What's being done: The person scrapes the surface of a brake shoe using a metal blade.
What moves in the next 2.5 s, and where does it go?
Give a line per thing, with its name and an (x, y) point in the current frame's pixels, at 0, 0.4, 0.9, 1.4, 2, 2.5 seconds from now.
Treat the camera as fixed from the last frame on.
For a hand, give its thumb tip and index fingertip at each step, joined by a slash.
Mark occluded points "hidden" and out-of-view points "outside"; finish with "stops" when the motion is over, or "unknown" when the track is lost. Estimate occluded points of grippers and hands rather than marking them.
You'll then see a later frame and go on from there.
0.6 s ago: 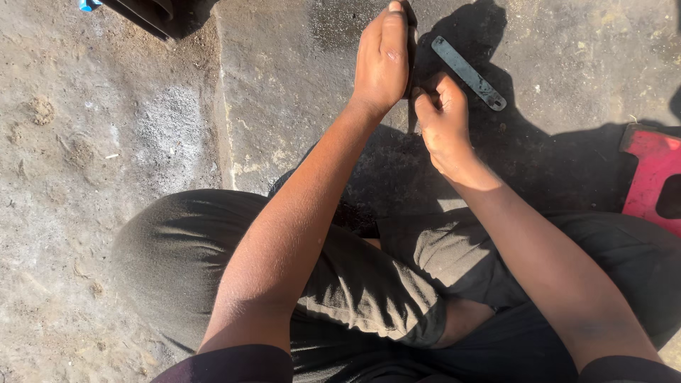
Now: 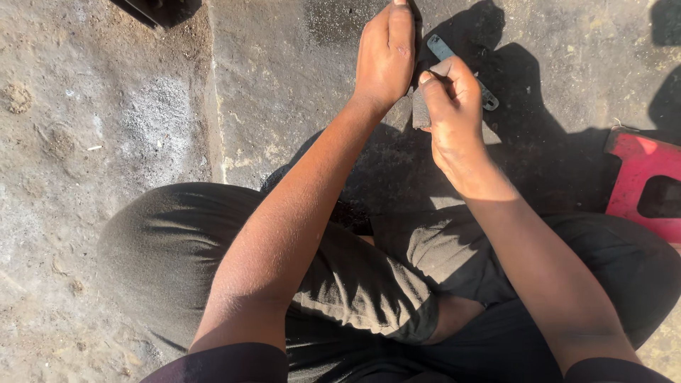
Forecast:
dark curved brake shoe: (416, 45) (418, 41) (432, 60) (426, 56) (429, 64) (428, 64)
small grey abrasive scraper: (422, 105) (423, 104) (421, 112) (435, 99) (430, 108) (421, 116)
left hand: (397, 3)/(405, 35) (398, 0)/(410, 42) (428, 13)/(424, 49) (413, 17)/(416, 56) (421, 26)/(418, 58) (420, 27)/(416, 58)
right hand: (419, 83)/(420, 83) (428, 78)/(432, 87) (424, 80)/(425, 84) (435, 68)/(439, 80) (434, 77)/(434, 84) (420, 79)/(426, 89)

